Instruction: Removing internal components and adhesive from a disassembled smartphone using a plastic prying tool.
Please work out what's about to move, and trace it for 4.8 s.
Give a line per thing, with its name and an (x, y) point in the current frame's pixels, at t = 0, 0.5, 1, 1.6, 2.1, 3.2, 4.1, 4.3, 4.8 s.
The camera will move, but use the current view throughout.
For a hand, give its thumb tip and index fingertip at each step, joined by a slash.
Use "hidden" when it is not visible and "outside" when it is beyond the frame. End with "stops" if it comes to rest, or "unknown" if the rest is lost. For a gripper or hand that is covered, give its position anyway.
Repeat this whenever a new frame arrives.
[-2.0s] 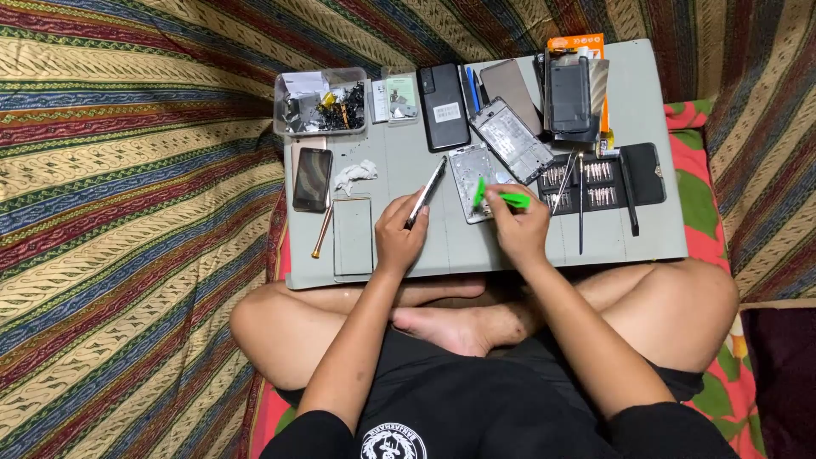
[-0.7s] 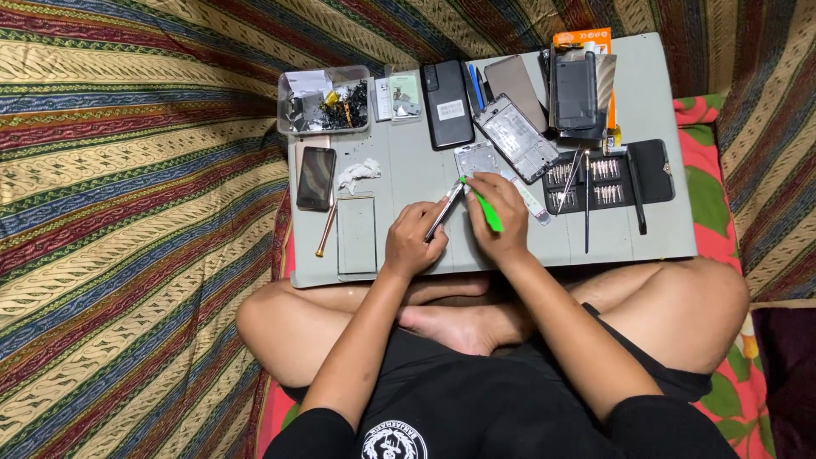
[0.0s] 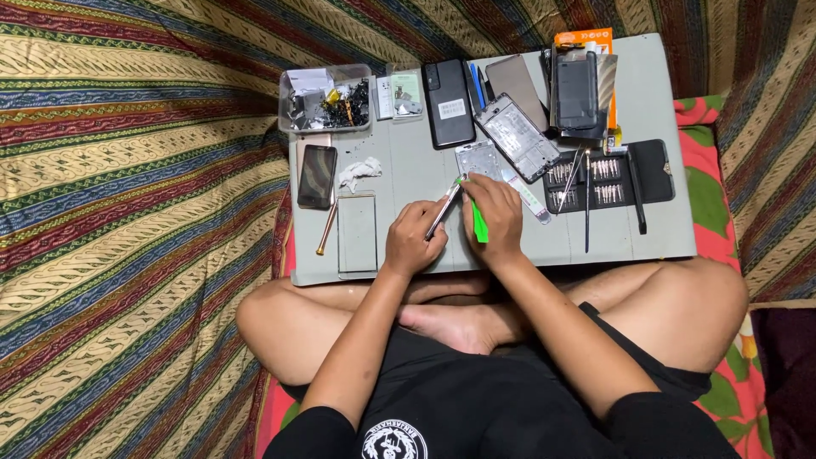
green plastic prying tool: (476, 212) (484, 209) (475, 215) (467, 219) (468, 208) (462, 203) (465, 217) (465, 212) (443, 197)
small black disassembled smartphone: (444, 208) (441, 204) (437, 200) (437, 200) (439, 200) (435, 197) (441, 197) (437, 194) (434, 194)
left hand: (440, 224)/(449, 200) (436, 220)/(443, 198) (433, 216)/(437, 198) (436, 218)/(438, 201) (436, 216)/(436, 200) (430, 215)/(427, 196) (449, 223)/(431, 181) (448, 221)/(421, 181) (440, 210)/(416, 193)
right hand: (464, 194)/(461, 185) (473, 193)/(466, 183) (457, 202)/(453, 199) (445, 212)/(448, 210) (448, 207)/(452, 203) (449, 206)/(447, 192) (449, 213)/(448, 214) (448, 219)/(452, 209) (434, 197)/(430, 189)

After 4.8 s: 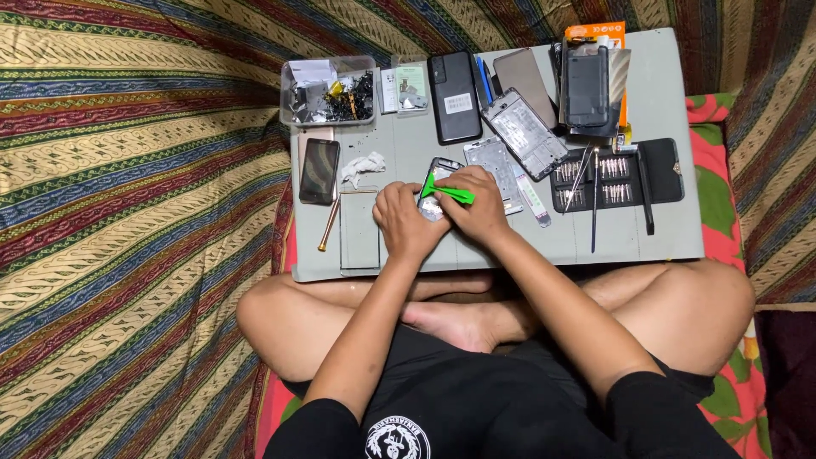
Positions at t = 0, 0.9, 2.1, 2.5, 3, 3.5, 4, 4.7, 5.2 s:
green plastic prying tool: (447, 193) (447, 172) (447, 177) (445, 178) (441, 195) (441, 199) (446, 177) (442, 197) (449, 172)
left hand: (444, 206)/(421, 189) (454, 209)/(419, 197) (452, 211)/(420, 197) (453, 232)/(423, 206) (450, 232)/(418, 205) (450, 233)/(418, 206) (452, 229)/(418, 208) stops

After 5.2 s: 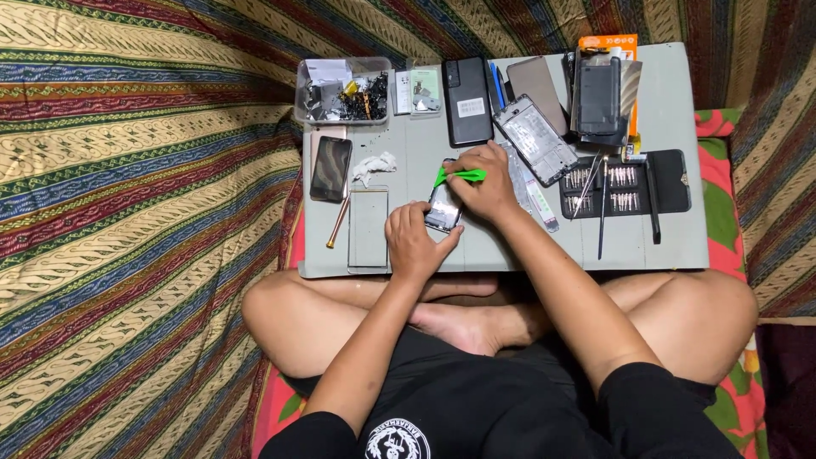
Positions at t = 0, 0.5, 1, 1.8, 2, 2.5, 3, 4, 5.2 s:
green plastic prying tool: (459, 175) (479, 187) (467, 220) (477, 206) (481, 214) (471, 207) (487, 201) (474, 213) (465, 212)
small black disassembled smartphone: (446, 196) (446, 195) (447, 195) (435, 194) (437, 200) (449, 206) (456, 211) (448, 218) (447, 217)
left hand: (461, 229)/(428, 209) (459, 229)/(428, 211) (455, 232)/(432, 212) (422, 198)/(420, 196) (427, 212)/(418, 210) (437, 214)/(436, 229) (457, 231)/(451, 212) stops
right hand: (448, 179)/(448, 174) (465, 183)/(459, 176) (457, 208)/(449, 195) (457, 202)/(457, 192) (463, 205)/(462, 189) (460, 205)/(456, 192) (465, 204)/(474, 188) (451, 223)/(455, 218) (448, 222)/(450, 218)

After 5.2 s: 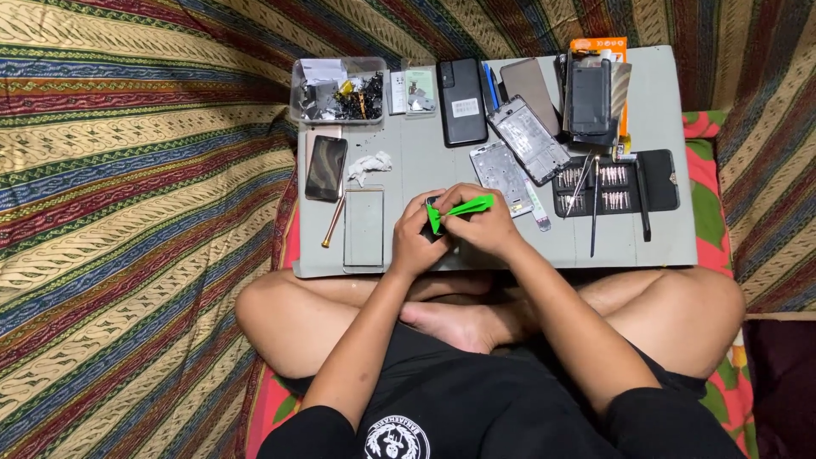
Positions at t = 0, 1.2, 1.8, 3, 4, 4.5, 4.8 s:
green plastic prying tool: (459, 210) (481, 216) (468, 225) (464, 225) (484, 209) (486, 193) (482, 206)
left hand: (457, 229)/(449, 209) (433, 218)/(430, 208) (424, 210)/(414, 193) (426, 208)/(418, 194) (437, 204)/(425, 181) (429, 210)/(446, 185) (428, 210)/(443, 188)
right hand: (442, 220)/(444, 216) (455, 211)/(459, 185) (439, 225)/(453, 188) (434, 231)/(447, 193) (470, 205)/(473, 198) (493, 201)/(480, 177) (488, 215)/(488, 206)

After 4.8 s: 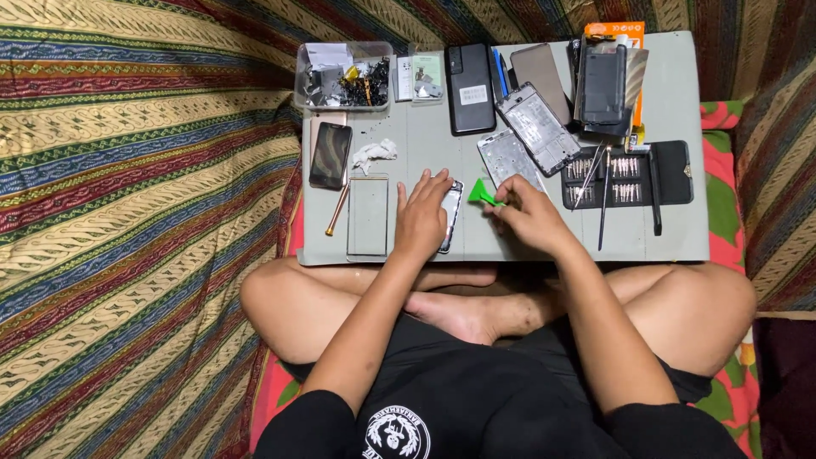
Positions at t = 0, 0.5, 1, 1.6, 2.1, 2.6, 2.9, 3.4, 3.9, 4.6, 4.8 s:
green plastic prying tool: (490, 200) (473, 202) (481, 186) (470, 193) (467, 198) (465, 198) (464, 203) (464, 206) (464, 198) (464, 207) (460, 224)
right hand: (496, 210)/(496, 200) (479, 207)/(475, 198) (485, 196)/(481, 182) (480, 198)/(476, 193) (479, 205)/(476, 203) (479, 205)/(478, 204) (478, 212)/(476, 210) (477, 213)/(476, 211) (477, 205)/(477, 203) (475, 215)/(477, 212) (474, 233)/(471, 230)

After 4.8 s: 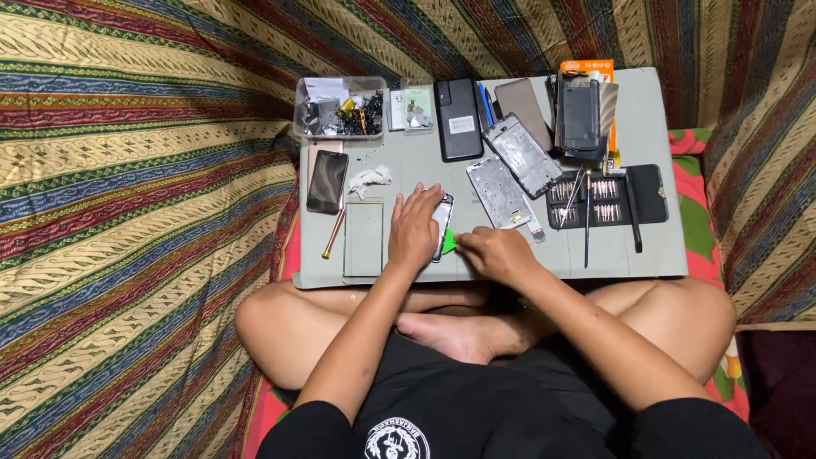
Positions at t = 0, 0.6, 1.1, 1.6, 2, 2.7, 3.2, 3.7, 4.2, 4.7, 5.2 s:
green plastic prying tool: (453, 242) (451, 244) (451, 245) (453, 229) (456, 214) (457, 207) (450, 241) (453, 228) (457, 207) (450, 231) (448, 245)
right hand: (466, 250)/(463, 247) (466, 254)/(462, 251) (463, 253)/(464, 252) (466, 235)/(465, 234) (468, 220)/(469, 217) (472, 210)/(466, 206) (466, 248)/(457, 242) (469, 234)/(461, 227) (471, 209)/(464, 204) (465, 238)/(462, 233) (464, 254)/(460, 250)

